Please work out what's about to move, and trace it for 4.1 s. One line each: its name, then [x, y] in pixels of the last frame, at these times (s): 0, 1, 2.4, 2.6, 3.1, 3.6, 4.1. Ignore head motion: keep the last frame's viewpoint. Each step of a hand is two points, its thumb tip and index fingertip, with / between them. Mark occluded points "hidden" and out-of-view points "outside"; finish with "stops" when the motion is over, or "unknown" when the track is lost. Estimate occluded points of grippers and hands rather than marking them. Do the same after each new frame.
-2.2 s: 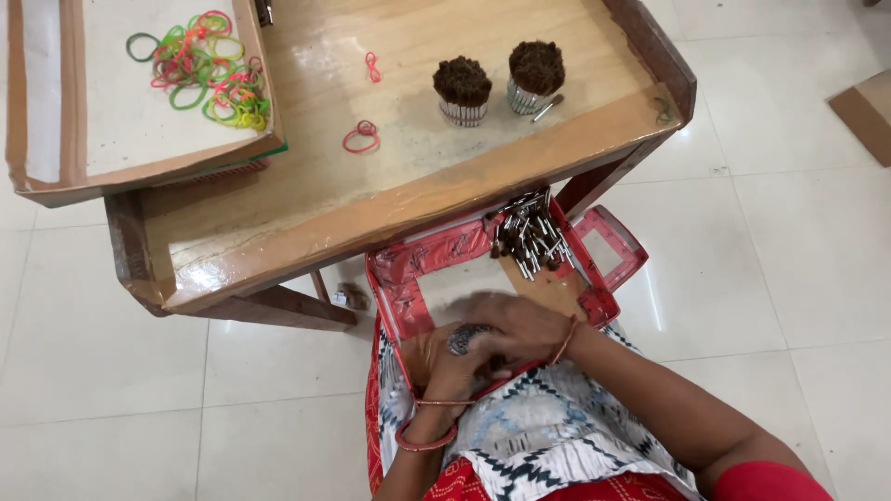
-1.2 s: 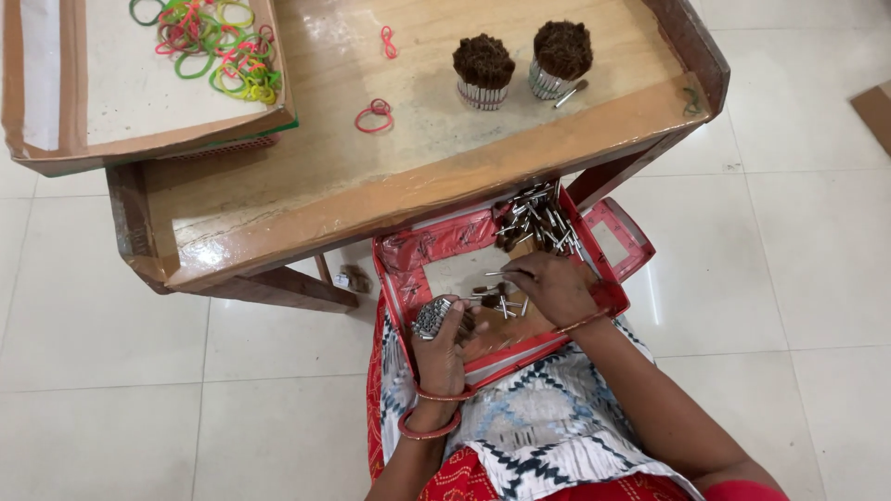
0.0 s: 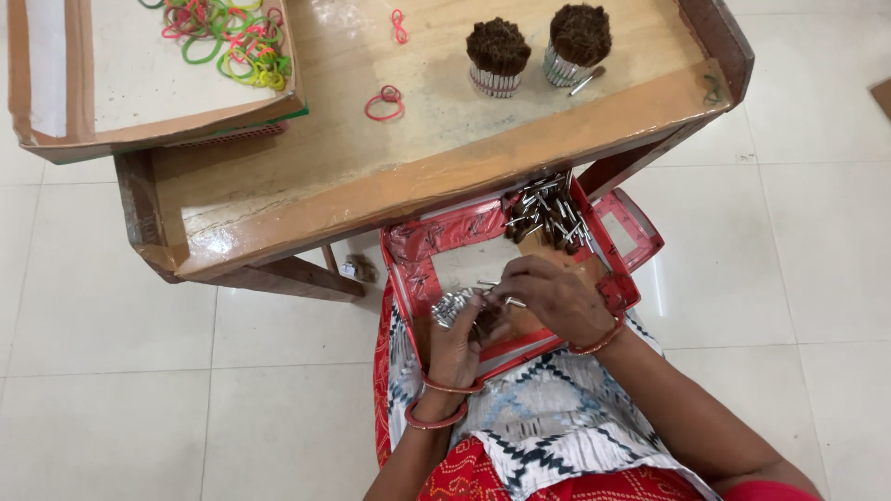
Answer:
bundle of metal-ferrule brush heads: [458, 309] [459, 309] [450, 313] [464, 310] [454, 310] [440, 309] hidden
left hand: [473, 300]/[482, 290] [478, 302]/[481, 293] [468, 302]/[472, 296] [481, 304]/[483, 295] [478, 303]/[478, 297] [464, 301]/[464, 294] [507, 341]/[505, 316]
right hand: [518, 301]/[499, 291] [509, 292]/[511, 287] [511, 293]/[515, 282] [501, 314]/[498, 300] [538, 292]/[538, 283] [491, 292]/[488, 281] [495, 373]/[467, 321]

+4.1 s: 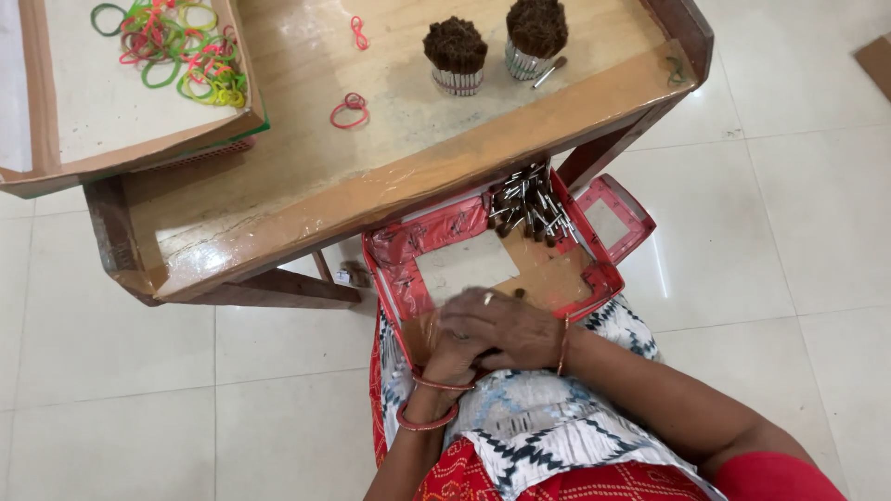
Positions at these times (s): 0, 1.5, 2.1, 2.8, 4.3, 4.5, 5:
bundle of metal-ferrule brush heads: hidden [452, 306] [447, 305] [435, 307] [433, 309] [458, 311] [437, 309]
left hand: [491, 335]/[488, 310] [473, 301]/[472, 295] [471, 299]/[473, 294] [457, 298]/[456, 290] [456, 297]/[454, 292] [481, 307]/[474, 295] [457, 300]/[455, 291]
right hand: [479, 368]/[447, 318] [492, 328]/[482, 315] [472, 253]/[489, 199] [505, 271]/[499, 259] [522, 274]/[501, 266] [488, 294]/[474, 289] [472, 284]/[478, 278]

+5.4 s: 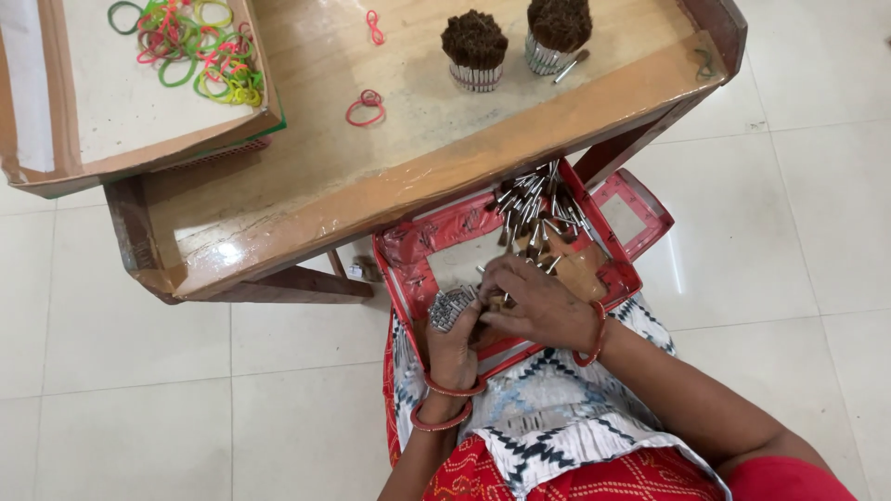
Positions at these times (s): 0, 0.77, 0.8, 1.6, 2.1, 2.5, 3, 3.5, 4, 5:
bundle of metal-ferrule brush heads: [454, 309] [428, 314] [428, 313] [432, 310] [448, 309] [449, 311] [456, 324] [435, 312] [433, 310] [452, 307]
left hand: [478, 306]/[474, 293] [444, 300]/[438, 290] [445, 299]/[440, 290] [451, 299]/[451, 292] [470, 303]/[465, 290] [469, 304]/[466, 292] [491, 321]/[489, 310] [456, 300]/[455, 292] [453, 299]/[457, 295] [474, 308]/[470, 296]
right hand: [487, 323]/[482, 284] [492, 275]/[495, 265] [495, 272]/[498, 262] [489, 278]/[486, 271] [492, 308]/[481, 291] [484, 288]/[478, 276] [475, 361]/[444, 300] [485, 299]/[489, 290] [513, 261]/[517, 254] [501, 316]/[490, 305]

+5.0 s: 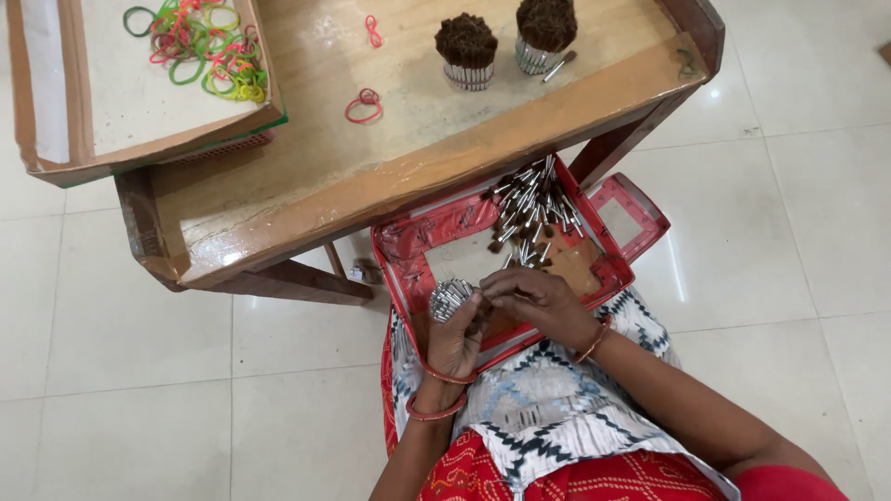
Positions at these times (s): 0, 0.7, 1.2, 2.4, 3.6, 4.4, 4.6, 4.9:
bundle of metal-ferrule brush heads: [452, 301] [463, 323] hidden [446, 299] [446, 300] [459, 298] stops
left hand: [474, 301]/[470, 290] [500, 324]/[495, 298] [496, 325]/[488, 293] [468, 292]/[470, 287] [468, 291]/[469, 287] [474, 296]/[477, 289] [476, 296]/[476, 287] [481, 302]/[479, 292]
right hand: [499, 306]/[489, 297] [485, 358]/[447, 305] [483, 360]/[448, 317] [509, 278]/[507, 272] [504, 289]/[506, 277] [494, 312]/[489, 300] [482, 337]/[478, 294] [497, 305]/[487, 264]

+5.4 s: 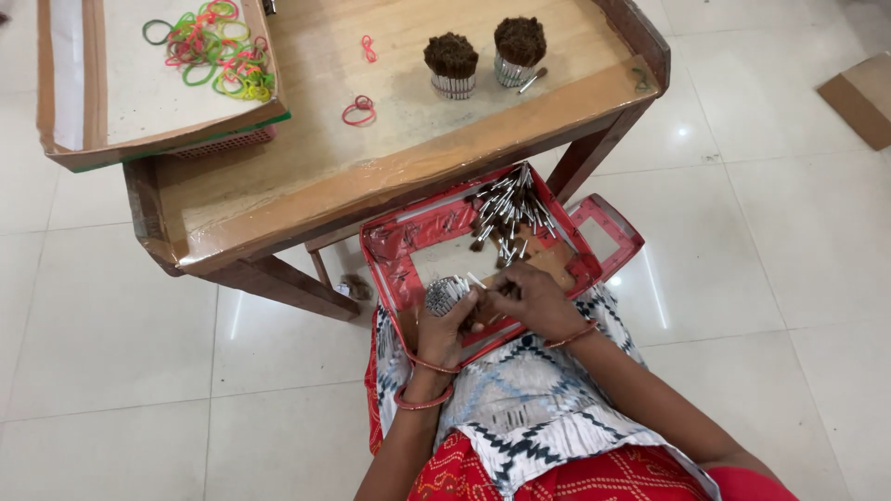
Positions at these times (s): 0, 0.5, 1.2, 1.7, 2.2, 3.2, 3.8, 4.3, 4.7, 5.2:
bundle of metal-ferrule brush heads: [447, 296] [463, 306] [451, 299] [439, 296] stops
left hand: [472, 295]/[468, 289] [483, 309]/[483, 295] [474, 296]/[470, 286] [464, 289]/[462, 286] [459, 289]/[454, 285] [469, 296]/[468, 292] [464, 292]/[462, 288] stops
right hand: [496, 297]/[500, 288] [475, 323]/[462, 271] [518, 272]/[524, 268] [505, 282]/[501, 272] [488, 292]/[495, 286] [509, 288]/[511, 279] [501, 281]/[505, 272] [490, 255]/[485, 249] [482, 302]/[475, 290] [483, 256]/[481, 247]

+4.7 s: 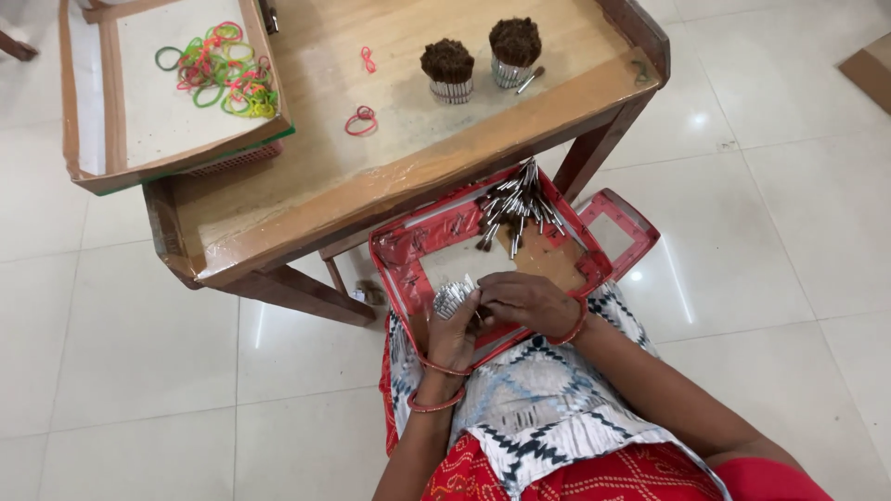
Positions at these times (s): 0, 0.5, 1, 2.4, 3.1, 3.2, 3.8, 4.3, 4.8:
left hand: [474, 295]/[473, 289] [471, 293]/[475, 290] [483, 307]/[484, 293] [482, 298]/[471, 286] [478, 304]/[487, 300] [474, 304]/[486, 299] [477, 301]/[469, 292] [476, 299]/[470, 296] [479, 299]/[469, 286]
right hand: [493, 304]/[486, 292] [496, 261]/[493, 251] [479, 342]/[466, 293] [504, 287]/[509, 280] [493, 299]/[483, 293] [496, 309]/[483, 308] [512, 269]/[512, 265] [493, 251]/[499, 241] [490, 308]/[491, 298]

